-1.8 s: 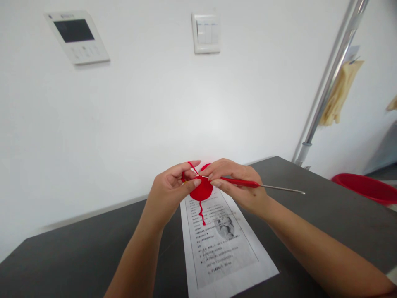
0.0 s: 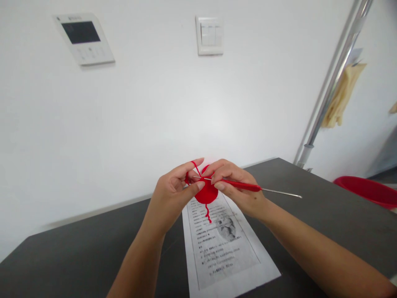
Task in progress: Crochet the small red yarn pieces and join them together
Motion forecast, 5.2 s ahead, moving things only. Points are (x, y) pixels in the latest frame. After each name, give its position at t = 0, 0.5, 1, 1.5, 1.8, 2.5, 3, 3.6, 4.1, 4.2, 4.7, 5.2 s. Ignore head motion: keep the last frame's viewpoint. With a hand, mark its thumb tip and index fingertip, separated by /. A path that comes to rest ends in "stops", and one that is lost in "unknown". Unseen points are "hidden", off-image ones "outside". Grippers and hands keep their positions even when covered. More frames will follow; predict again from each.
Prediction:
red-handled crochet hook: (242, 185) (227, 208) (244, 198) (252, 189) (254, 192) (260, 199) (250, 209) (258, 201) (249, 178) (254, 183) (253, 208) (257, 197)
round red crochet piece: (206, 191) (210, 180) (193, 200) (190, 196) (181, 196) (181, 203) (186, 205) (178, 200) (188, 207) (192, 201) (198, 201) (201, 198)
left hand: (206, 180)/(204, 159) (212, 174)/(207, 160) (199, 191)/(211, 172) (202, 187)/(210, 169) (192, 190)/(205, 177) (193, 201)/(206, 189) (200, 196)/(208, 177) (189, 195)/(204, 184) (198, 201)/(201, 190) (204, 196)/(201, 189) (212, 195)/(213, 175) (215, 193)/(215, 170)
right hand: (214, 184)/(212, 189) (203, 192)/(204, 191) (211, 197)/(206, 198) (217, 193)/(213, 192) (221, 198)/(215, 199) (230, 209)/(220, 212) (215, 207)/(209, 209) (226, 209)/(216, 210) (229, 188)/(225, 190) (229, 189)/(225, 188) (218, 205)/(208, 198) (221, 194)/(212, 195)

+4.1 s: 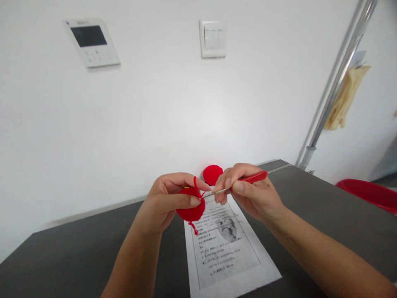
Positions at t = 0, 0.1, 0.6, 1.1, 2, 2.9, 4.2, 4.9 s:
red-handled crochet hook: (251, 179) (256, 184) (255, 208) (259, 197) (256, 185) stops
round red crochet piece: (191, 206) (195, 201) (201, 201) (204, 198) stops
left hand: (201, 201)/(204, 191) (206, 196)/(203, 190) (215, 195)/(215, 175) (217, 193)/(218, 171) (207, 183)/(209, 173) (210, 182)/(209, 179) (210, 183)/(209, 177) (210, 183)/(205, 183)
right hand: (231, 188)/(228, 190) (231, 190)/(228, 189) (221, 205)/(211, 198) (223, 195)/(214, 195) (226, 187)/(220, 184) stops

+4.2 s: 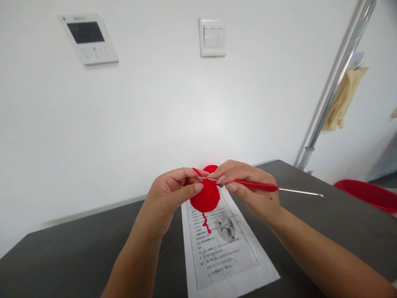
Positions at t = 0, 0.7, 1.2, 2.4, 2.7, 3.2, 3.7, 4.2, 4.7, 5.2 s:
red-handled crochet hook: (256, 185) (255, 183) (256, 183) (257, 180) (256, 177) (258, 185) (243, 186) stops
round red crochet piece: (205, 196) (204, 197) (203, 197) (201, 196) (200, 192) (199, 189) (208, 195) stops
left hand: (208, 183)/(208, 177) (209, 184)/(204, 184) (207, 185)/(202, 184) (205, 183)/(200, 184) (202, 181)/(198, 184) (199, 179)/(197, 182) (212, 181)/(210, 186) (209, 175)/(207, 184) (206, 174)/(205, 183) (205, 174)/(204, 183)
right hand: (226, 186)/(218, 186) (226, 184)/(218, 185) (227, 184)/(220, 184) (227, 182)/(222, 181) (229, 178)/(223, 178) (226, 172)/(216, 177) (213, 185)/(215, 192) stops

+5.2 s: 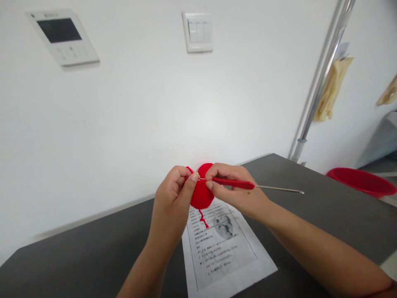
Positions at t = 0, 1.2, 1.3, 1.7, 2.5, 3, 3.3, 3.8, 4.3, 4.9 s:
left hand: (197, 173)/(196, 183) (193, 171)/(192, 181) (193, 171)/(191, 182) (193, 171)/(191, 181) (202, 181)/(199, 173) (202, 178)/(197, 169) (201, 175)/(197, 169) (198, 176)/(191, 172) (206, 180)/(195, 163) (204, 179)/(194, 164)

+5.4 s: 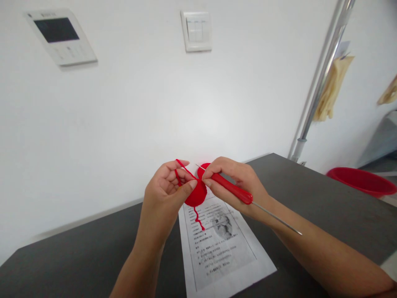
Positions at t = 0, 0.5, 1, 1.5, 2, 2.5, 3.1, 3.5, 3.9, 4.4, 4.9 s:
red-handled crochet hook: (232, 188) (228, 197) (227, 200) (227, 200) (232, 187) (242, 180) (256, 187) (255, 187) (254, 187) (250, 186) (248, 185)
round red crochet piece: (195, 193) (194, 198) (192, 202) (193, 201) (198, 196) (191, 196) (191, 194) (190, 195) (187, 193) stops
left hand: (199, 178)/(189, 164) (199, 184)/(194, 171) (197, 188)/(193, 177) (197, 188)/(193, 177) (202, 182)/(195, 173) (198, 180)/(188, 170) (195, 177)/(187, 171) (195, 177)/(187, 173) (192, 176)/(182, 171) stops
right hand: (206, 183)/(204, 185) (205, 189)/(201, 189) (204, 194)/(199, 194) (204, 190)/(201, 194) (207, 179)/(204, 185) (211, 172)/(209, 174) (222, 171)/(219, 199) (220, 171)/(216, 199) (213, 180)/(218, 186) (218, 186)/(208, 196) (218, 186)/(207, 196)

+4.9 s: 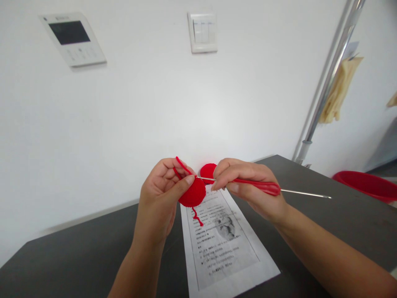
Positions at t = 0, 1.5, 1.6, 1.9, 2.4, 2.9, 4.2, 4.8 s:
red-handled crochet hook: (255, 185) (237, 176) (238, 176) (238, 171) (236, 166) (237, 170) (237, 172) (238, 174)
round red crochet piece: (192, 192) (212, 182) (212, 184) (215, 180) (219, 169) (219, 185) (214, 186) (211, 183)
left hand: (197, 174)/(187, 170) (194, 174)/(198, 173) (189, 171)/(191, 164) (194, 176)/(191, 157) (194, 177)/(194, 158) (201, 176)/(208, 168) (200, 175)/(206, 180) (201, 170)/(204, 175)
right hand: (224, 185)/(213, 194) (213, 174)/(211, 176) (211, 175)/(210, 180) (213, 171)/(213, 175) (222, 162)/(218, 165) (214, 176)/(215, 179) (211, 176)/(213, 181) (212, 173)/(211, 178)

